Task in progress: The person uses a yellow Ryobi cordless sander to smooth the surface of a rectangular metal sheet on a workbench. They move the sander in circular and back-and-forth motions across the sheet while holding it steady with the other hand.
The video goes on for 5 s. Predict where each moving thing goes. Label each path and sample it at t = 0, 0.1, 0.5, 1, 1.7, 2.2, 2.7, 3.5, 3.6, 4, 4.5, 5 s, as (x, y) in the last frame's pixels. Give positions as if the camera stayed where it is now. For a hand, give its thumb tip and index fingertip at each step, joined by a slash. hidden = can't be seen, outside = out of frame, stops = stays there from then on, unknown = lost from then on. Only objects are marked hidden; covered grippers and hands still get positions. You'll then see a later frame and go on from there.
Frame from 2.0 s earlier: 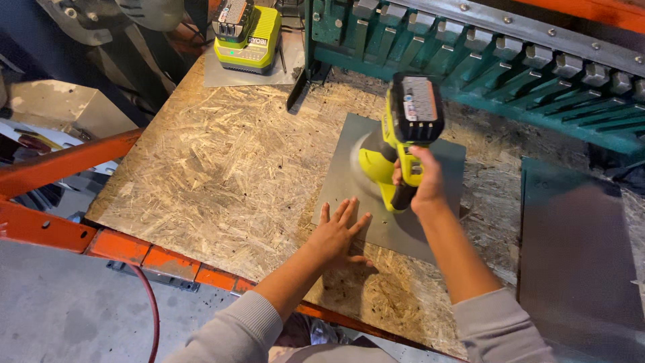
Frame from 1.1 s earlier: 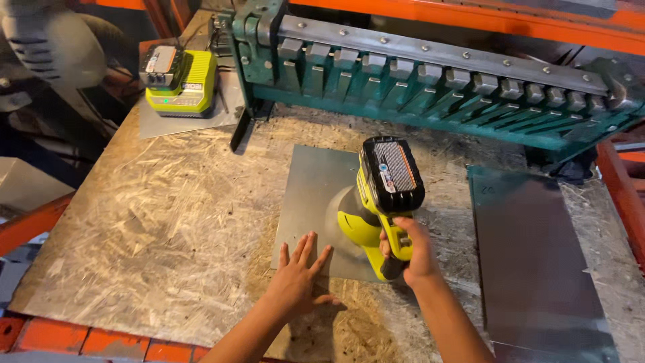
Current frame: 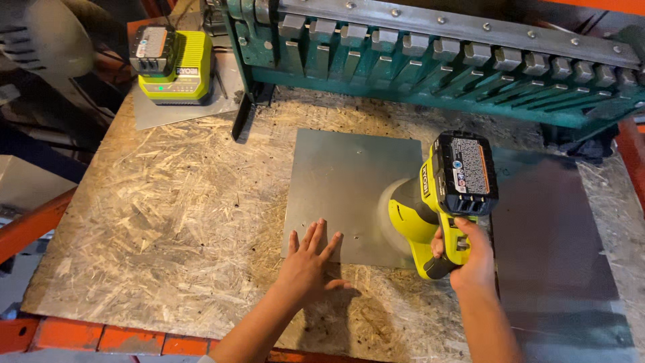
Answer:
yellow Ryobi cordless sander: (436, 204) (439, 205) (438, 203) (397, 168) (367, 152) (335, 168) (325, 195) (372, 233) (385, 237) (432, 245) (496, 261) (474, 236)
left hand: (351, 286)/(340, 233) (351, 285)/(339, 231) (316, 235)/(322, 202) (298, 188)/(311, 155) (296, 191)/(310, 155) (295, 188)/(310, 154) (297, 182)/(311, 154) (305, 176)/(307, 163) (304, 176)/(308, 159) (304, 180)/(310, 156) (319, 200)/(322, 153) (327, 231)/(329, 170)
right hand: (460, 220)/(444, 231) (463, 224)/(448, 232) (461, 222)/(437, 230) (413, 178)/(403, 185) (383, 161)/(369, 173) (352, 182)/(339, 196) (344, 222)/(328, 238) (391, 262)/(378, 271) (406, 266)/(390, 272) (456, 273)/(434, 279) (528, 295)/(501, 295) (506, 263)/(481, 265)

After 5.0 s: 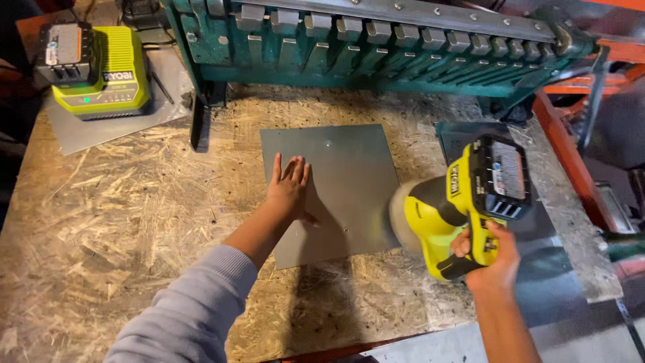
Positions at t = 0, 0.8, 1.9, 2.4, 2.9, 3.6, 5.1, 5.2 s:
yellow Ryobi cordless sander: (460, 207) (362, 213) (415, 232) (422, 221) (421, 200) (415, 177) (384, 162) (383, 161)
square grey metal sheet: (332, 193) (337, 206) stops
left hand: (318, 228)/(308, 166) (285, 246)/(280, 176) (290, 247)/(292, 180) (289, 248)/(293, 181) (284, 226)/(293, 179) (282, 239)/(290, 181) stops
right hand: (491, 225)/(469, 231) (378, 243)/(367, 254) (441, 257)/(423, 268) (444, 241)/(432, 248) (444, 216)/(422, 227) (435, 188)/(414, 199) (402, 173)/(385, 185) (397, 172)/(384, 182)

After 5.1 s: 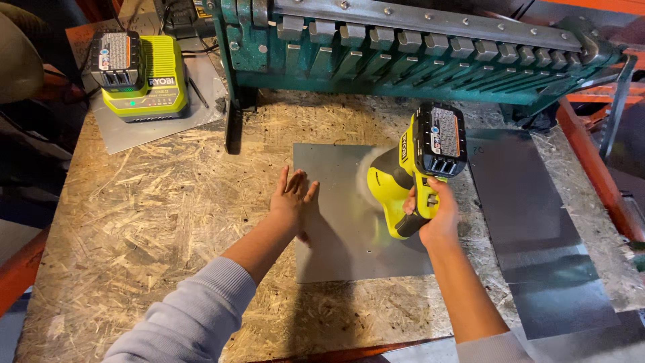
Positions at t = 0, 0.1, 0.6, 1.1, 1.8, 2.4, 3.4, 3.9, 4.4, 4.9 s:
yellow Ryobi cordless sander: (413, 168) (412, 167) (404, 168) (393, 166) (377, 178) (355, 171) (360, 151) (421, 163) (423, 154) (362, 149)
left hand: (306, 241)/(317, 184) (306, 241)/(317, 184) (308, 238)/(317, 184) (306, 246)/(317, 183) (344, 285)/(341, 236) (352, 297)/(338, 238) (352, 298)/(338, 238) (350, 299)/(338, 237) (347, 303)/(339, 238) (345, 303)/(338, 239)
right hand: (431, 179)/(413, 191) (426, 178)/(412, 187) (417, 179)/(405, 189) (408, 176)/(392, 188) (396, 191)/(385, 200) (375, 180)/(363, 195) (377, 156)/(370, 164) (439, 168)/(429, 170) (438, 158)/(429, 165) (378, 154)/(371, 160)

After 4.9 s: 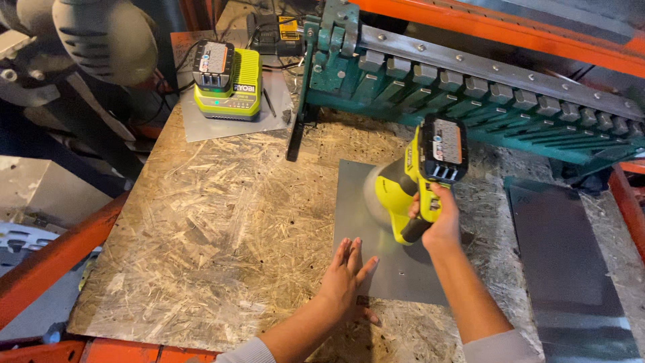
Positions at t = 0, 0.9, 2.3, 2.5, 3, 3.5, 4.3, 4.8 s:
yellow Ryobi cordless sander: (417, 178) (399, 170) (457, 204) (438, 198) (392, 188) (408, 194) (485, 228) (455, 225)
left hand: (378, 324)/(378, 260) (381, 321)/(379, 259) (381, 323)/(379, 260) (382, 324)/(380, 260) (382, 322)/(378, 259) (382, 323)/(378, 261) (382, 326)/(380, 261) (363, 274)/(367, 235)
right hand: (434, 185)/(424, 191) (413, 178)/(404, 187) (473, 214)/(461, 217) (453, 210)/(441, 216) (406, 199)/(396, 208) (425, 206)/(415, 213) (502, 240)/(489, 241) (472, 239)/(455, 245)

